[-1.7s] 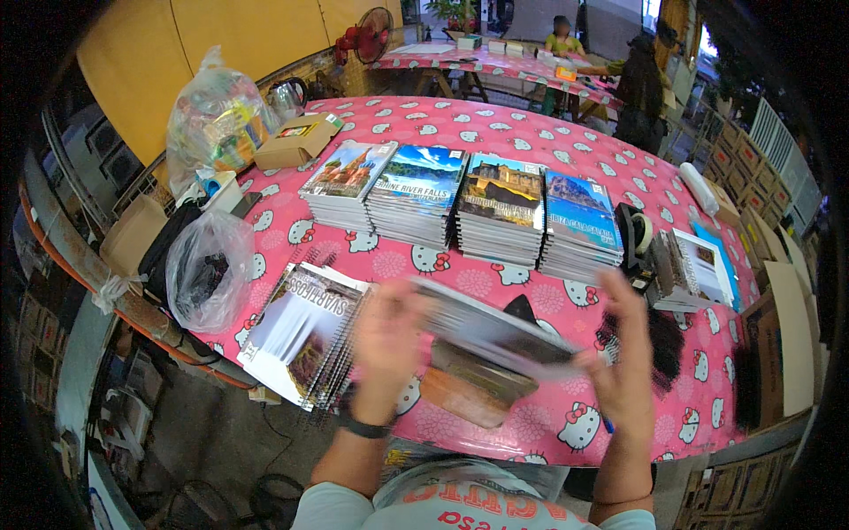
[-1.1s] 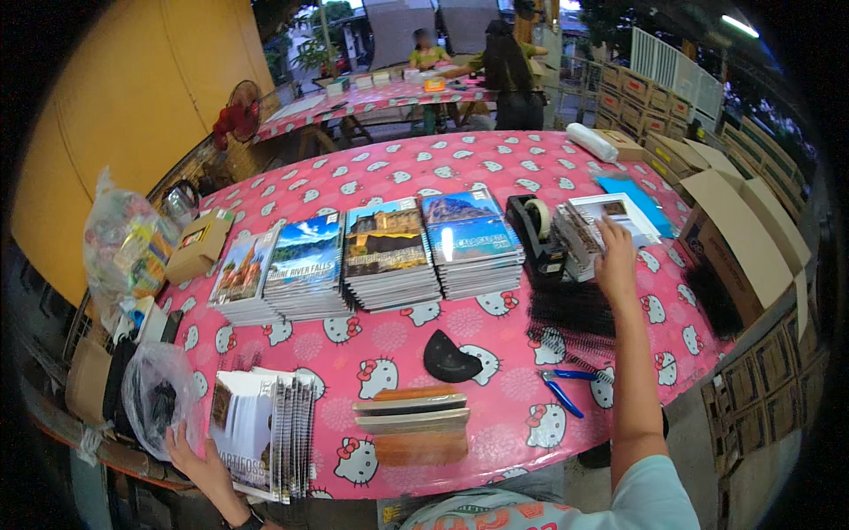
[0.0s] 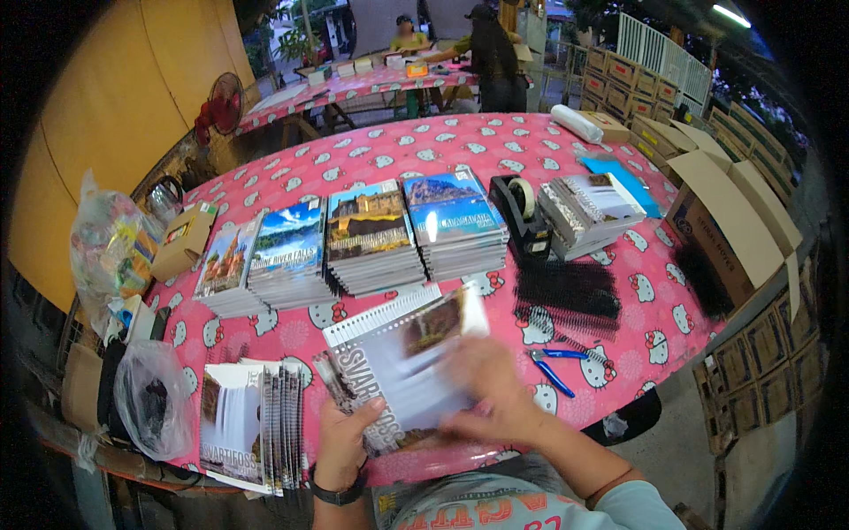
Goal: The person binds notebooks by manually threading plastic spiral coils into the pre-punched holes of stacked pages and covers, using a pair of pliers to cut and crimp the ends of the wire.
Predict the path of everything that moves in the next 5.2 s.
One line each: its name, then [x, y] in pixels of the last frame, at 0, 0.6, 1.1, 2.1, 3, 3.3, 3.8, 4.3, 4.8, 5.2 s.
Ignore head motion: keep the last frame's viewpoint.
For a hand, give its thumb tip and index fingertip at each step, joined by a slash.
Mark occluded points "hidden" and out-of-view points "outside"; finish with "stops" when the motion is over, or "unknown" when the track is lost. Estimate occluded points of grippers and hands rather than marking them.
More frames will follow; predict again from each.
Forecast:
waterfall cover notebook: [405, 364] [416, 379] [385, 389] [384, 387] [371, 392] [369, 393] [372, 395] stops
black rubber pad: [435, 338] [435, 338] [435, 338] [435, 338] [435, 338] [446, 325] [472, 350] [464, 384] [439, 383] [427, 376]
black spiral coil: hidden hidden hidden [498, 376] [506, 393] [498, 400] [500, 399] [500, 397] [500, 395] [494, 403]
left hand: [380, 403]/[377, 381] [334, 401]/[329, 385] [303, 386]/[304, 368] [468, 386]/[450, 362] [455, 402]/[452, 386] [451, 400]/[445, 387] [451, 401]/[445, 389] [429, 404]/[412, 379] [421, 402]/[396, 363] [386, 405]/[360, 367]
right hand: [444, 424]/[443, 361] [475, 382]/[468, 371] [453, 398]/[426, 346] [485, 386]/[476, 371] [468, 366]/[459, 342] [460, 349]/[455, 320] [476, 383]/[464, 339] [490, 392]/[455, 386] [454, 387]/[436, 379] [448, 384]/[423, 370]

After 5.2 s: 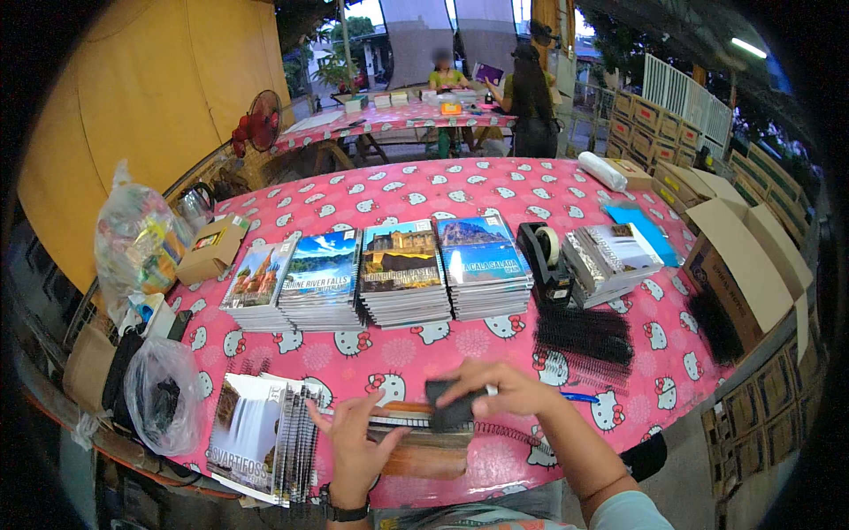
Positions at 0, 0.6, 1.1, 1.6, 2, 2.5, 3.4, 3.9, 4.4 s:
waterfall cover notebook: [401, 421] [409, 413] [421, 415] [431, 415] [439, 425] [440, 428] [397, 415] [251, 426] [256, 425]
black rubber pad: [452, 404] [438, 381] [426, 376] [453, 371] [488, 387] stops
black spiral coil: [511, 433] [470, 412] [454, 408] [452, 407] [451, 411] [463, 416] [399, 399] [285, 439] hidden
left hand: [404, 430]/[385, 391] [371, 410]/[335, 380] [361, 406]/[347, 383] [368, 402]/[360, 379] [439, 414]/[433, 395] [442, 421]/[438, 406] [351, 411]/[348, 398] [284, 368]/[272, 357] [345, 413]/[334, 374]
right hand: [470, 413]/[446, 399] [446, 404]/[433, 388] [428, 387]/[426, 376] [457, 381]/[458, 348] [448, 457]/[449, 399] [447, 439]/[450, 390] [450, 420]/[460, 358] [512, 370]/[510, 362] [611, 271]/[609, 249]

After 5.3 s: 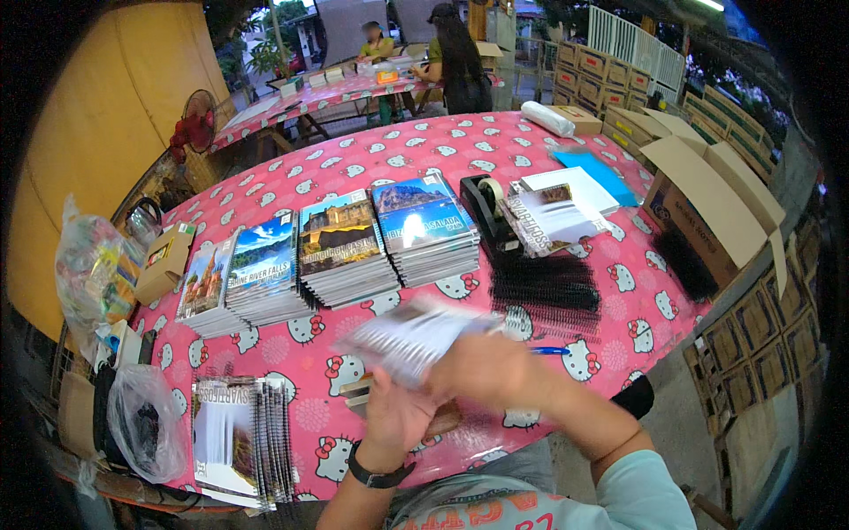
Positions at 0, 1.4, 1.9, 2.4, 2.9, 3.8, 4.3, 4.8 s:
waterfall cover notebook: [418, 338] [375, 391] [377, 402] [376, 391] [364, 381] [371, 393] [359, 397] [365, 395]
waterfall cover notebook: [554, 216] [554, 216] [554, 216] [554, 216] [554, 216] [551, 216] [571, 193] [570, 194]
black spiral coil: hidden hidden [541, 315] [485, 400] [481, 399] [494, 408] [491, 420] [490, 426]
left hand: [373, 369]/[410, 342] [297, 391]/[281, 355] [288, 374]/[279, 354] [456, 421]/[435, 390] [433, 418]/[432, 399] [450, 423]/[448, 408] [449, 418]/[444, 405] [448, 422]/[440, 406]
right hand: [446, 391]/[436, 377] [466, 411]/[439, 374] [544, 309]/[541, 288] [484, 411]/[471, 390] [471, 410]/[465, 396] [546, 280]/[526, 246] [537, 233]/[539, 208] [444, 381]/[437, 342]

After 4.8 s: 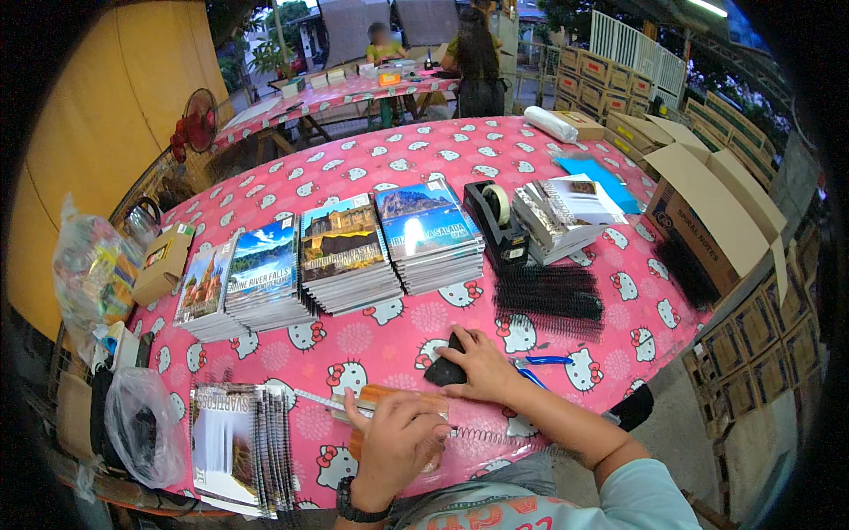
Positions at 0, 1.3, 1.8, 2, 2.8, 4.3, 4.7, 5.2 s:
waterfall cover notebook: [371, 413] [374, 415] [373, 412] [383, 418] [384, 416] [399, 417] [408, 420] [415, 436]
black rubber pad: [448, 363] [461, 379] [454, 425] [448, 381] [417, 394] [434, 357] [469, 370] [469, 370]
black spiral coil: [494, 437] [494, 436] [474, 432] [466, 430] [464, 421] [413, 409] [428, 412] [439, 428]
left hand: [451, 434]/[443, 417] [417, 432]/[398, 393] [417, 431]/[396, 392] [417, 431]/[394, 389] [358, 411]/[306, 376] [334, 400]/[328, 381] [404, 413]/[396, 399] [412, 430]/[404, 420]
right hand: [446, 390]/[439, 351] [470, 403]/[456, 389] [481, 453]/[452, 434] [456, 415]/[442, 398] [433, 408]/[417, 396] [424, 361]/[426, 340] [430, 450]/[428, 398] [415, 450]/[415, 416]

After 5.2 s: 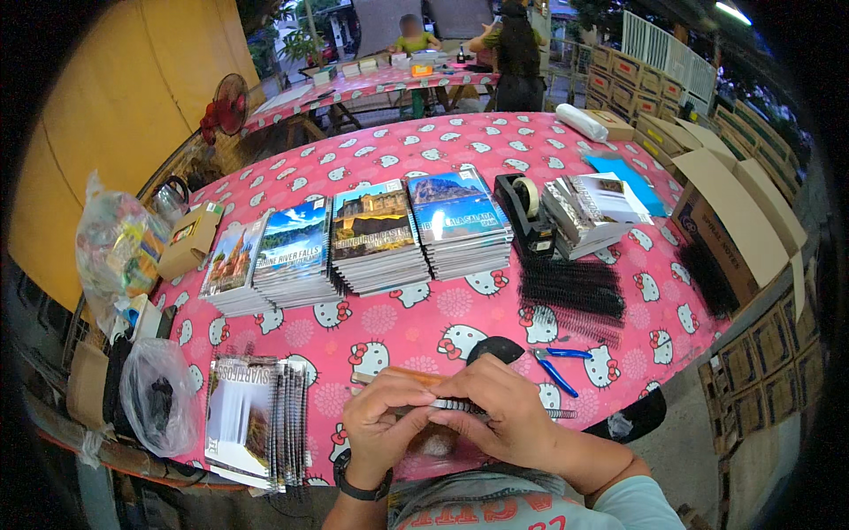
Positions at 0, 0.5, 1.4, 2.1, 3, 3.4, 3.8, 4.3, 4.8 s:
waterfall cover notebook: [438, 411] [421, 403] [241, 412] stops
waterfall cover notebook: [608, 199] [608, 199] [608, 199] [608, 200] [418, 369] [421, 396] [404, 397] [400, 393] [394, 390]
black spiral coil: [462, 405] [429, 397] [280, 422] hidden hidden hidden hidden hidden hidden
black spiral coil: hidden hidden hidden hidden hidden hidden hidden [573, 322] [521, 360]
left hand: [434, 407]/[428, 395] [431, 398]/[421, 386] [192, 450]/[195, 461] [260, 411]/[256, 413] [360, 416]/[350, 385] [361, 398]/[355, 378] [334, 383]/[315, 360] [324, 372]/[301, 347] [479, 402]/[465, 372]
right hand: [436, 425]/[440, 390] [432, 424]/[434, 383] [541, 322]/[539, 318] [605, 231]/[600, 217] [498, 380]/[503, 332] [489, 415]/[484, 396] [455, 431]/[462, 363] [550, 328]/[554, 317] [538, 369]/[523, 345]

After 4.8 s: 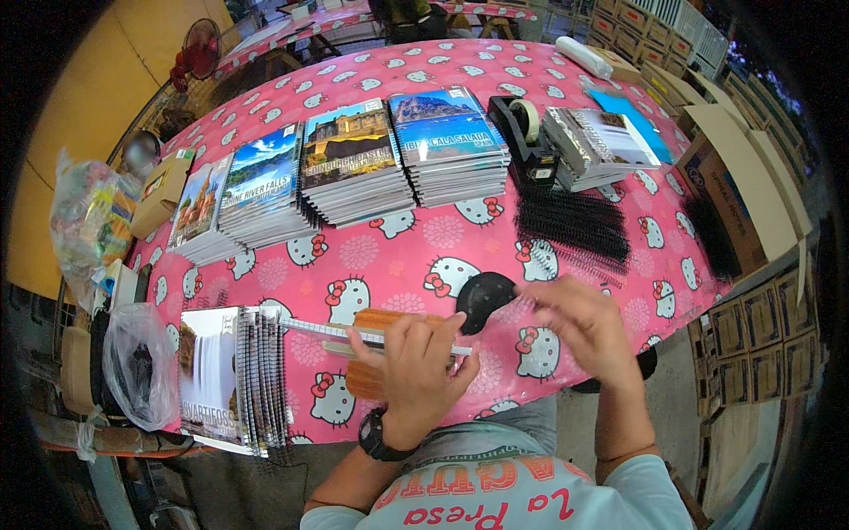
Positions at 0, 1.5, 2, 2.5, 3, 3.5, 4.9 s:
waterfall cover notebook: [374, 339] [375, 346] [342, 351] [341, 356] [331, 369] [331, 370] [368, 356]
black rubber pad: [483, 299] [483, 299] [473, 288] [479, 287] [494, 317] [478, 319] [393, 297]
black spiral coil: [524, 305] [497, 360] [504, 354] [491, 351] [486, 351] [464, 346] [424, 334]
left hand: [473, 350]/[458, 316] [459, 368]/[466, 344] [472, 358]/[467, 342] [472, 355]/[466, 335] [456, 364]/[418, 304] [428, 352]/[385, 291] [342, 321]/[319, 291]
right hand: [543, 316]/[527, 287] [493, 350]/[479, 331] [497, 305]/[487, 278] [466, 307]/[483, 280] [524, 340]/[490, 329] [495, 333]/[469, 323] [408, 301]/[391, 293]

